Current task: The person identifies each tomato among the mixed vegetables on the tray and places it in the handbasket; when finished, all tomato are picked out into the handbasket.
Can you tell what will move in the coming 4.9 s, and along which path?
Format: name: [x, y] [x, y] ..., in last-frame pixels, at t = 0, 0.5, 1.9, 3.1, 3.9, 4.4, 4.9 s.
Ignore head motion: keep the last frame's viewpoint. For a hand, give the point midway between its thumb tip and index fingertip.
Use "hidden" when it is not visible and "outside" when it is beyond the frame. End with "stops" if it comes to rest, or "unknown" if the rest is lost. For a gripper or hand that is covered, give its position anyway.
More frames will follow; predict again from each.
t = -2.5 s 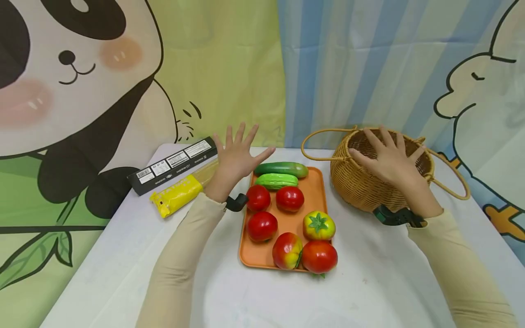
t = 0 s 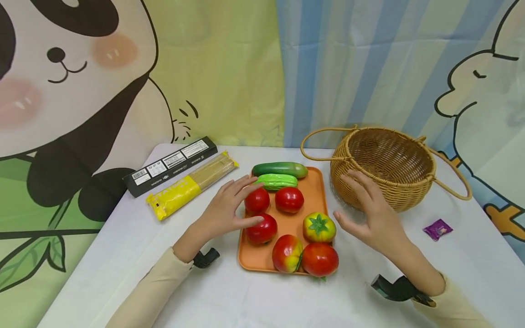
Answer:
red and yellow tomato with green stem: [319, 229] [319, 229] [319, 228] [322, 222] [332, 207] [339, 199] [349, 188]
left hand: [260, 203] [245, 205] unknown
right hand: [337, 196] [324, 210] [316, 226] [320, 220] [331, 207] [339, 199] [351, 187]

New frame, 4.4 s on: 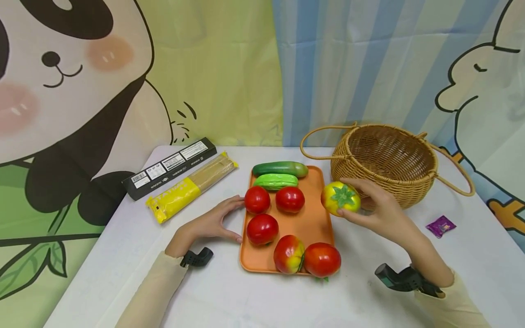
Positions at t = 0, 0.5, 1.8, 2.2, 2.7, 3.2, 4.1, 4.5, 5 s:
red and yellow tomato with green stem: [340, 199] [350, 187] [383, 163] [389, 159] [386, 158] [380, 161] [373, 161] stops
right hand: [340, 198] [352, 186] [388, 162] [393, 156] [387, 155] [381, 158] [377, 163] [375, 165] [382, 164]

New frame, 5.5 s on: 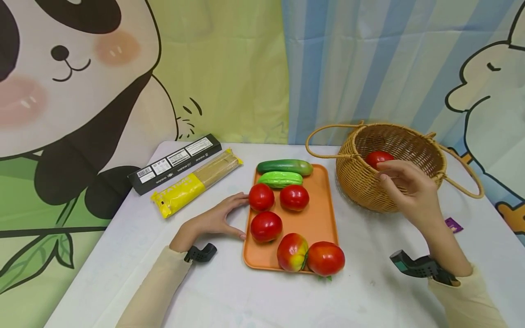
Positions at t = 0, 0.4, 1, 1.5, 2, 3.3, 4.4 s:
red tomato with green stem: [326, 259] [326, 259] [326, 259] [326, 259] [326, 259] [324, 256] [333, 242]
right hand: [380, 174] [362, 188] [342, 209] [332, 226] [329, 241] [321, 257] [332, 241]

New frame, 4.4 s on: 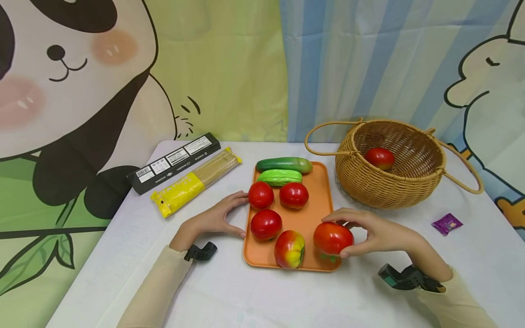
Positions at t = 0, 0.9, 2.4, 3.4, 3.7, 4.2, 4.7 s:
red tomato with green stem: [333, 240] [353, 220] [376, 170] [391, 156] [393, 155] [395, 155] [389, 157]
right hand: [332, 238] [353, 222] [379, 172] [395, 156] [397, 153] [396, 152] [389, 156]

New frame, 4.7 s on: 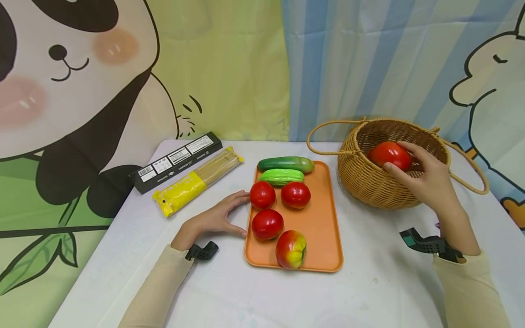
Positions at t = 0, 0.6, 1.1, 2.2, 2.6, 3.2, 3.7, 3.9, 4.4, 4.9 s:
right hand: [392, 156] [386, 158] [388, 159] [384, 167] [370, 176] [345, 190] [324, 207] [314, 215] [297, 241] [289, 253]

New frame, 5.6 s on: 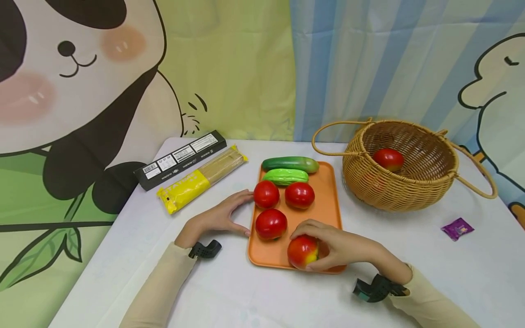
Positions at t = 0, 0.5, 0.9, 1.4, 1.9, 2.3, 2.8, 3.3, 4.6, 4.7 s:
red tomato with yellow top: [304, 251] [305, 248] [309, 239] [323, 224] [334, 214] [347, 205] [369, 193] [392, 182] [419, 159] [419, 159]
right hand: [298, 256] [299, 252] [304, 243] [318, 228] [331, 220] [345, 209] [369, 197] [393, 185] [420, 156] [418, 157]

